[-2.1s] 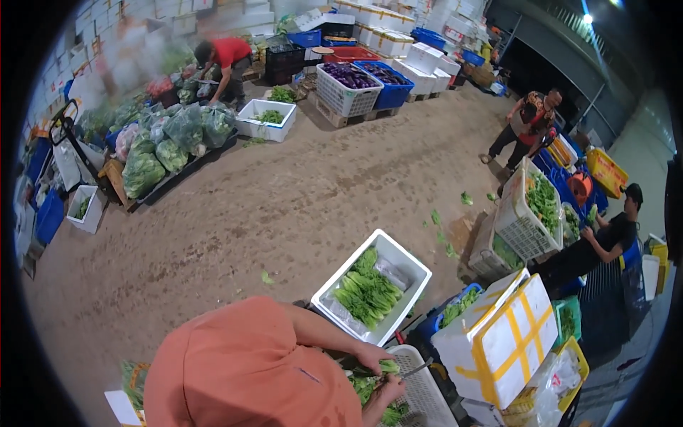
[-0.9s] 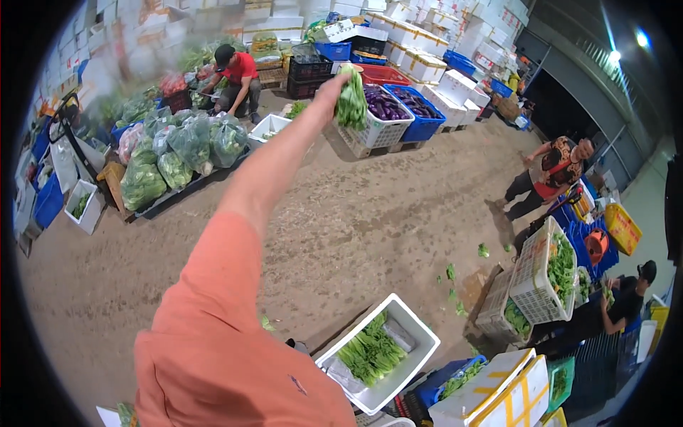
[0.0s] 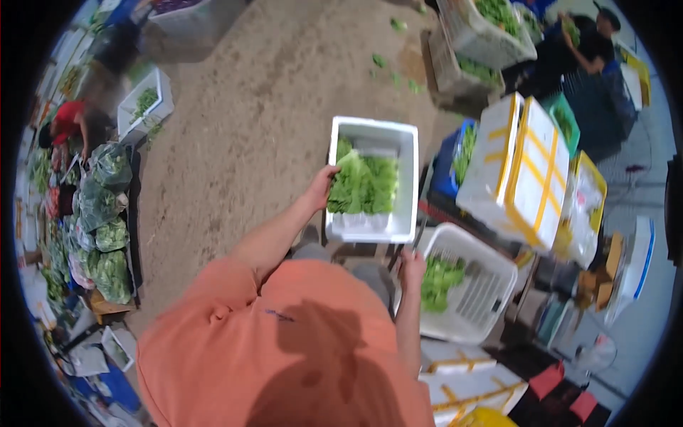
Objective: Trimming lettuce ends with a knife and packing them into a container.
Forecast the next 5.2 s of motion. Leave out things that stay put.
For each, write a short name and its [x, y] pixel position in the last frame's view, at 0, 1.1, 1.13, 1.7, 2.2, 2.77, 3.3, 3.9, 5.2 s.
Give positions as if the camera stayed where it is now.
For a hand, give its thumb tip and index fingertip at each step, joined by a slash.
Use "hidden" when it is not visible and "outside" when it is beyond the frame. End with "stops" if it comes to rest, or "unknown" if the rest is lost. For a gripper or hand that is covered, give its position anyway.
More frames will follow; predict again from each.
curved knife with wooden handle: [418, 237] [406, 197] [408, 191] [455, 211] [472, 285] [416, 206] [445, 304] [351, 265] [363, 243]
green lettuce head: [351, 184] [406, 196] [406, 195] [417, 180] [443, 204] [424, 213] [350, 195] [365, 167] [371, 159]
left hand: [335, 167]/[350, 171] [369, 178]/[382, 183] [370, 178]/[383, 183] [377, 159]/[395, 167] [391, 176]/[404, 182] [374, 192]/[386, 198] [334, 198]/[326, 193] [349, 166]/[334, 160] [352, 164]/[354, 152]
right hand: [404, 246]/[404, 253] [399, 204]/[402, 207] [400, 204]/[403, 208] [438, 223]/[437, 225] [473, 287]/[473, 288] [408, 221]/[407, 222] [429, 308]/[432, 311] [344, 271]/[345, 274] [353, 248]/[352, 250]

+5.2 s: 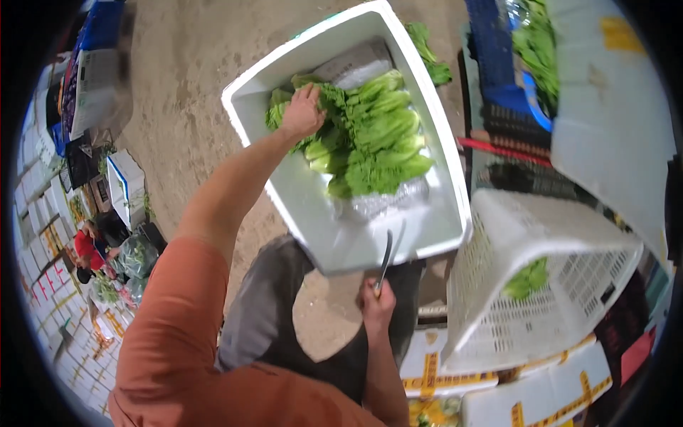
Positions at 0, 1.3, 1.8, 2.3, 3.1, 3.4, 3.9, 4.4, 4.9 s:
curved knife with wooden handle: [384, 265] outside outside outside outside [304, 416] [374, 336] [240, 372] [322, 390]
green lettuce head: [318, 117] hidden hidden hidden [301, 111] stops
left hand: [322, 116]/[316, 93] outside/[413, 424] [402, 421]/[408, 421] outside outside/[312, 400] outside/[314, 387] [291, 402]/[272, 344] [274, 418]/[248, 351] [293, 400]/[254, 337]
right hand: [364, 287]/[365, 286] outside outside outside outside/[373, 423] outside/[350, 423] [381, 352]/[394, 329] [267, 403]/[274, 375] [296, 391]/[326, 385]

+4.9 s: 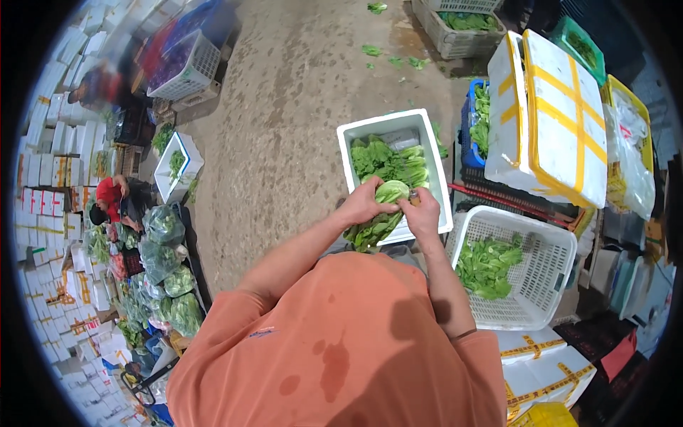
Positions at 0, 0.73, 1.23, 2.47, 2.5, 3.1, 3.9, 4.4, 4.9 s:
curved knife with wooden handle: [412, 195] [469, 186] [398, 177] [411, 190] [413, 190] [407, 167] [426, 180] [449, 202] [441, 182]
green lettuce head: [379, 215] [381, 193] [378, 204] [384, 178] [384, 177] [384, 200] [400, 212] [412, 210] [394, 211]
left hand: [396, 209]/[384, 187] [382, 165]/[384, 161] [392, 198]/[380, 176] [379, 157]/[375, 160] [379, 157]/[375, 160] [386, 174]/[379, 175] [397, 177]/[393, 180] [406, 170]/[387, 150] [403, 204]/[403, 193]
right hand: [401, 199]/[412, 198] [451, 193]/[450, 194] [398, 182]/[405, 176] [404, 194]/[409, 191] [407, 195]/[413, 192] [398, 194]/[401, 191] [417, 212]/[421, 202] [435, 206]/[437, 189] [426, 203]/[426, 199]

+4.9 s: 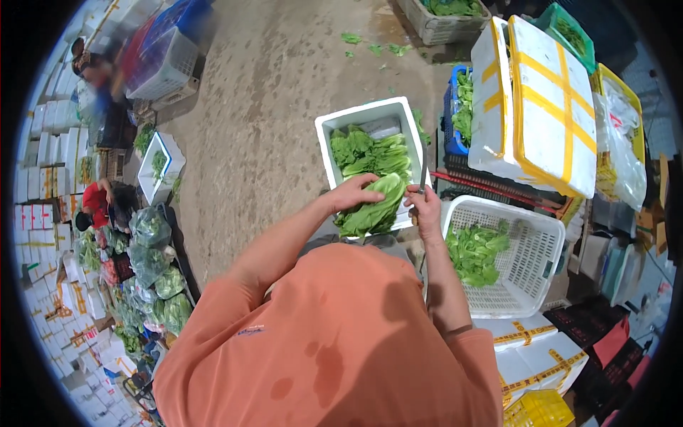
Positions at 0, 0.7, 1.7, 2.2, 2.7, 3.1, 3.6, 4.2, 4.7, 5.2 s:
curved knife with wooden handle: [424, 173] [406, 205] [468, 236] [387, 164] [385, 171] [492, 263] [392, 198] [471, 230] [366, 237] [368, 233]
green lettuce head: [353, 142] [353, 142] [353, 142] [353, 142] [353, 142] [353, 142] [353, 142] [353, 142] [353, 142] [369, 138]
green lettuce head: [374, 206] [328, 207] [360, 191] [345, 181] [328, 186] [341, 191] [367, 222] [330, 207] [361, 187] [372, 182]
left hand: [384, 198]/[384, 185] [317, 192]/[328, 199] [364, 170]/[387, 182] [355, 160]/[373, 173] [345, 167]/[352, 176] [353, 168]/[359, 178] [365, 202]/[374, 207] [341, 194]/[349, 199] [357, 178]/[349, 180] [368, 127]/[352, 131]
right hand: [408, 196]/[407, 191] [390, 215]/[396, 216] [454, 230]/[459, 230] [366, 177]/[369, 176] [376, 198]/[378, 195] [477, 265]/[481, 267] [382, 209]/[384, 211] [461, 237]/[463, 237] [358, 251]/[359, 251] [359, 241]/[359, 242]

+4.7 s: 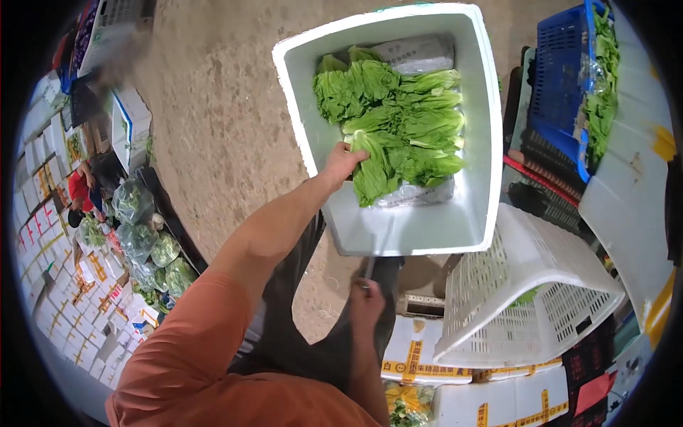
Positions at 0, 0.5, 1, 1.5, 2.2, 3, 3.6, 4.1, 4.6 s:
curved knife with wooden handle: [371, 262] [378, 244] [364, 233] [390, 316] [384, 399] [407, 419] outside outside [534, 425]
green lettuce head: [368, 79] [393, 77] [392, 79] [378, 75] stops
green lettuce head: [374, 169] [392, 160] stops
green lettuce head: hidden hidden hidden [394, 417] [394, 417] [386, 421] outside outside [497, 424]
left hand: [366, 152]/[355, 150] [392, 57]/[364, 59] [388, 62]/[380, 49] [359, 152]/[354, 146] [395, 390]/[400, 381] [383, 419]/[395, 418] outside outside/[524, 423] outside/[530, 426]
right hand: [355, 287]/[358, 284] [361, 260]/[363, 258] [350, 252]/[351, 249] [364, 319]/[361, 319] [380, 399]/[375, 396] [375, 418]/[377, 414] outside outside/[486, 426] [508, 426]/[520, 419]

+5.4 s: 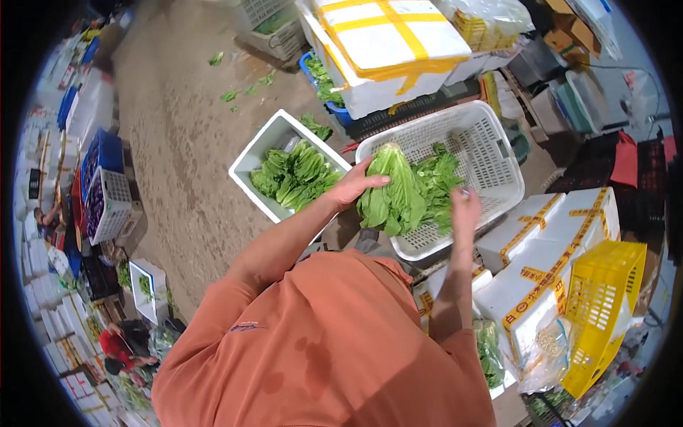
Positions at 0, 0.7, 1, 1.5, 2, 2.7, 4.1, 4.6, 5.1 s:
curved knife with wooden handle: [466, 187] [426, 152] [419, 155] [460, 152] [422, 157] [400, 177] [439, 163] [469, 161] [413, 168]
green lettuce head: [392, 191] [383, 201] [380, 211] [370, 209] [385, 202] [368, 206] [391, 216] [387, 213] [395, 220]
left hand: [390, 179]/[388, 158] [382, 170]/[393, 169] [388, 188]/[387, 178] [368, 173]/[383, 181] [380, 162]/[396, 176] [382, 182]/[398, 185] [398, 186]/[403, 186] [395, 188]/[402, 187] [399, 209]/[397, 193]
right hand: [453, 190]/[456, 191] [411, 180]/[412, 179] [406, 182]/[410, 183] [443, 178]/[441, 173] [410, 180]/[412, 178] [410, 190]/[412, 177] [424, 188]/[424, 188] [464, 178]/[474, 172] [420, 195]/[428, 189]

